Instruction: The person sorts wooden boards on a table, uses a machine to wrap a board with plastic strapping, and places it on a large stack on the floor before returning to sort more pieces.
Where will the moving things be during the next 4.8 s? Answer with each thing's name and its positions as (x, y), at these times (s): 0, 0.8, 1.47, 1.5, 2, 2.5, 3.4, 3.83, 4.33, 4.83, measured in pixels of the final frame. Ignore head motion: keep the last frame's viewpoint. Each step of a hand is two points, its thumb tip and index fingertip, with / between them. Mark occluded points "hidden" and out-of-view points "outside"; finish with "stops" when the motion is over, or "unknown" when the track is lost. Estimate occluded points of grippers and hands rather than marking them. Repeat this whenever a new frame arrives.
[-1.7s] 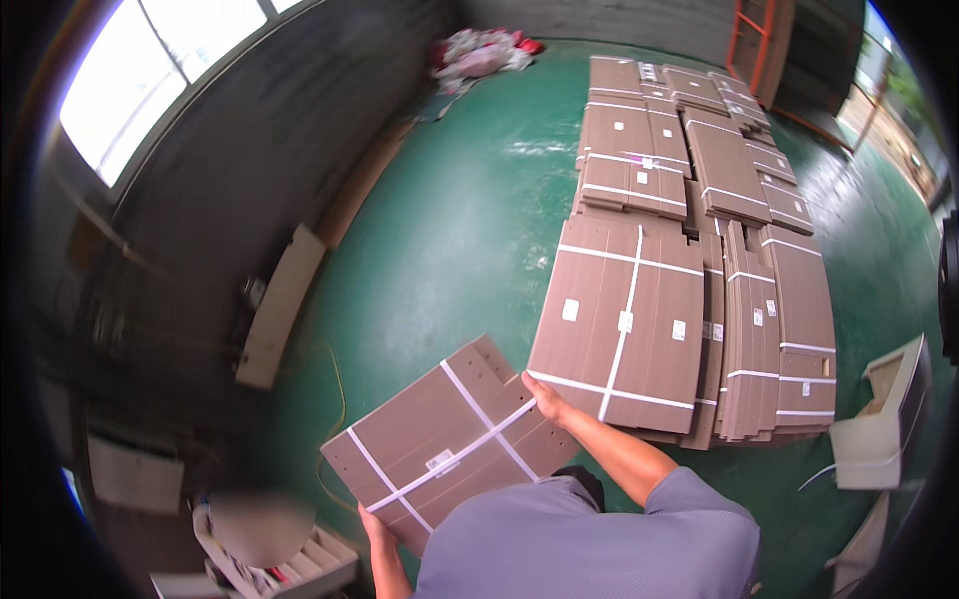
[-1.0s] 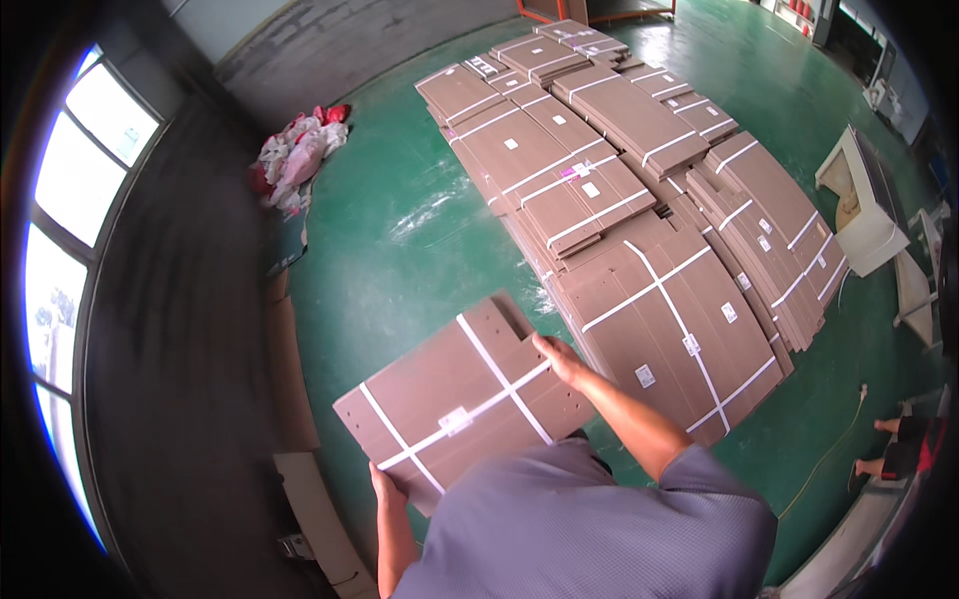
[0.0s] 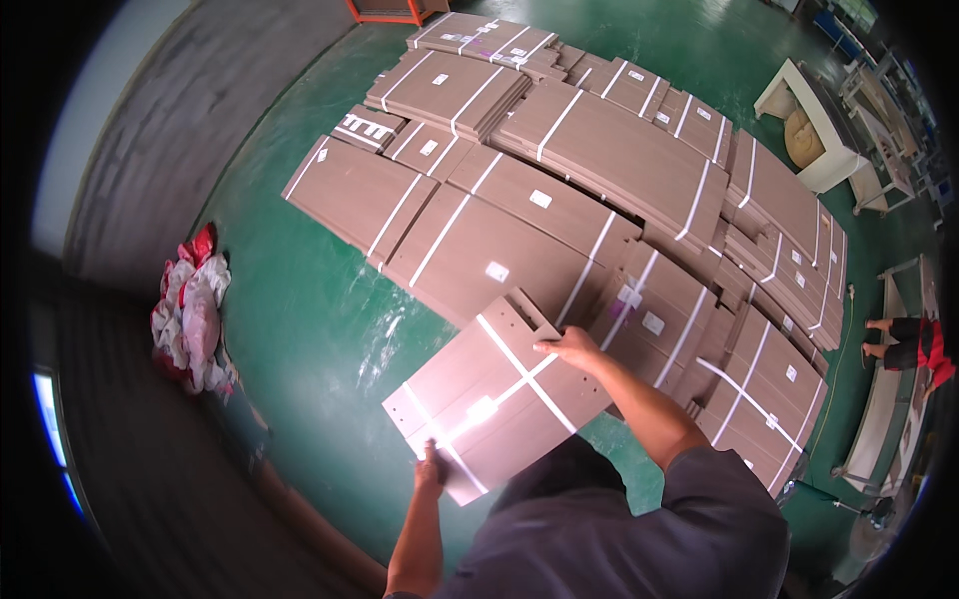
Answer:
cross-strapped bundle of brown boards: (494, 397) (554, 255) (553, 247) (554, 246) (551, 260) (555, 259) (561, 240) stops
left hand: (424, 441)/(436, 448) (485, 275)/(464, 255) (506, 238)/(504, 222) (508, 236)/(505, 218) (500, 255)/(500, 236) (503, 250)/(500, 235) (495, 246)/(486, 226) (539, 325)/(544, 289) (699, 479)/(724, 457) (761, 479)/(776, 455)
right hand: (537, 348)/(544, 341) (542, 369)/(544, 368) (523, 337)/(525, 337) (523, 335)/(526, 334) (540, 354)/(531, 360) (615, 401)/(601, 423) (581, 397)/(578, 405) (508, 556)/(504, 550) (621, 590)/(617, 587) outside

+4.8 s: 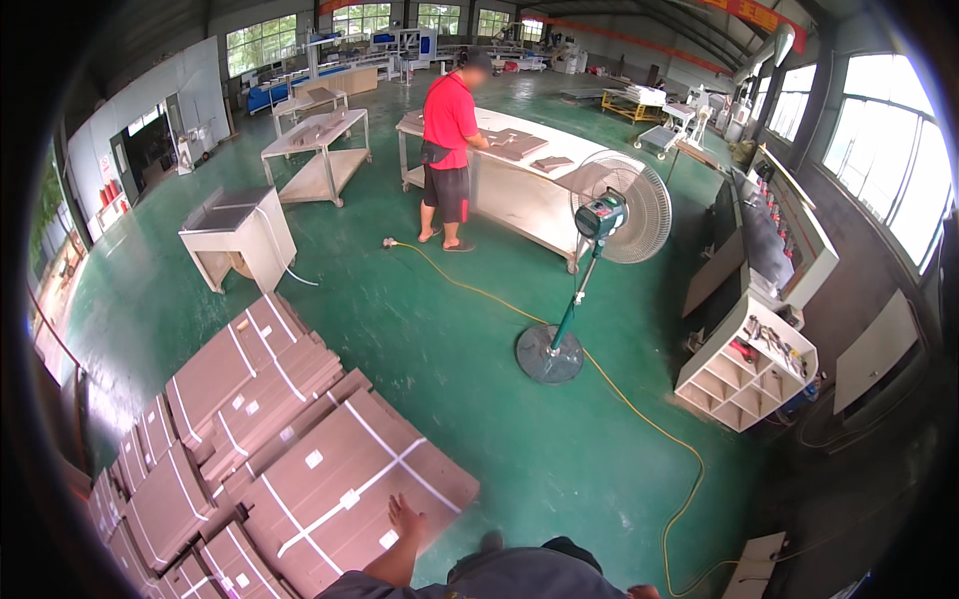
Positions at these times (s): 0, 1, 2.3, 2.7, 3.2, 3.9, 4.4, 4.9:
notched square brown board: hidden (515, 137) (515, 137) (515, 137) (515, 137) (515, 137) (510, 136) (483, 116)
left hand: (426, 515)/(401, 494) (438, 359)/(430, 362) (382, 206)/(383, 208) (380, 175)/(380, 178) (415, 139)/(417, 141) (449, 128)/(453, 132) (496, 136)/(492, 144) (470, 119)/(469, 123)
right hand: (622, 587)/(623, 587) (501, 279)/(501, 284) (480, 229)/(480, 232) (449, 216)/(450, 219) (446, 135)/(447, 140) (487, 136)/(492, 141) (506, 144)/(510, 149) (478, 122)/(479, 125)

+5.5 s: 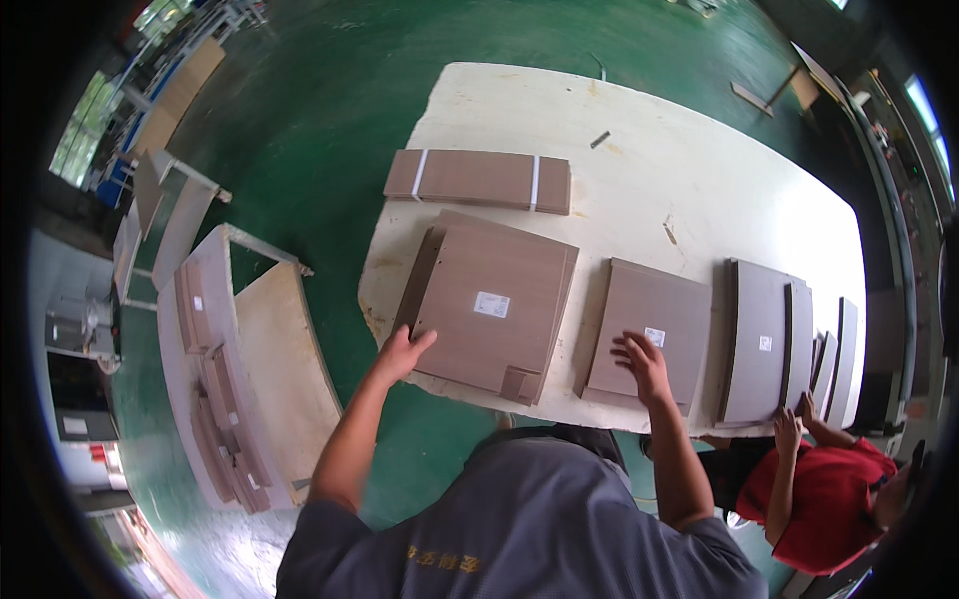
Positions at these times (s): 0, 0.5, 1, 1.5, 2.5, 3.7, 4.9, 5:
notched square brown board: (491, 308) (520, 327) stops
bundle of narrow brown boards: (478, 180) (486, 179) (555, 205) (708, 226) (709, 224) (708, 223) (642, 259) (639, 260)
thin metal blade: (599, 139) (599, 139) (599, 139) (599, 139) (667, 265) (748, 267) hidden hidden
left hand: (431, 333)/(417, 317) (445, 328)/(415, 301) (412, 349)/(392, 323) (567, 189)/(568, 176) (637, 234)/(644, 210) (659, 265)/(675, 223) (665, 222)/(647, 196) (663, 224)/(643, 199)
right hand: (628, 341)/(623, 332) (520, 220)/(514, 169) (595, 241)/(576, 193) (675, 241)/(693, 220) (676, 270)/(667, 273) (745, 275)/(737, 276) (661, 243)/(660, 250) (660, 241)/(657, 249)

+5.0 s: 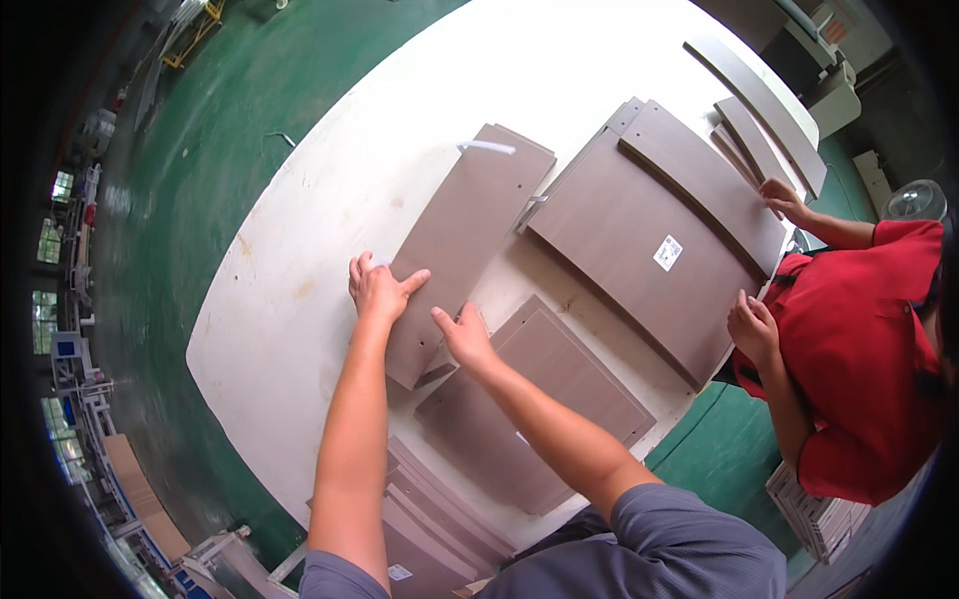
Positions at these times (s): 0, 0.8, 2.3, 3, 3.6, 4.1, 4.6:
bundle of narrow brown boards: (437, 365) (463, 234) hidden (453, 244) stops
long brown board with drilled holes: (465, 244) (669, 252) (607, 297) (621, 253) (637, 280) stops
left hand: (424, 277)/(384, 270) (445, 327)/(410, 257) unknown
right hand: (435, 312)/(448, 307) (731, 277)/(719, 269) (601, 351)/(617, 323) (644, 332)/(661, 292) (604, 401)/(612, 361) (625, 485)/(637, 461) (611, 502)/(620, 501)

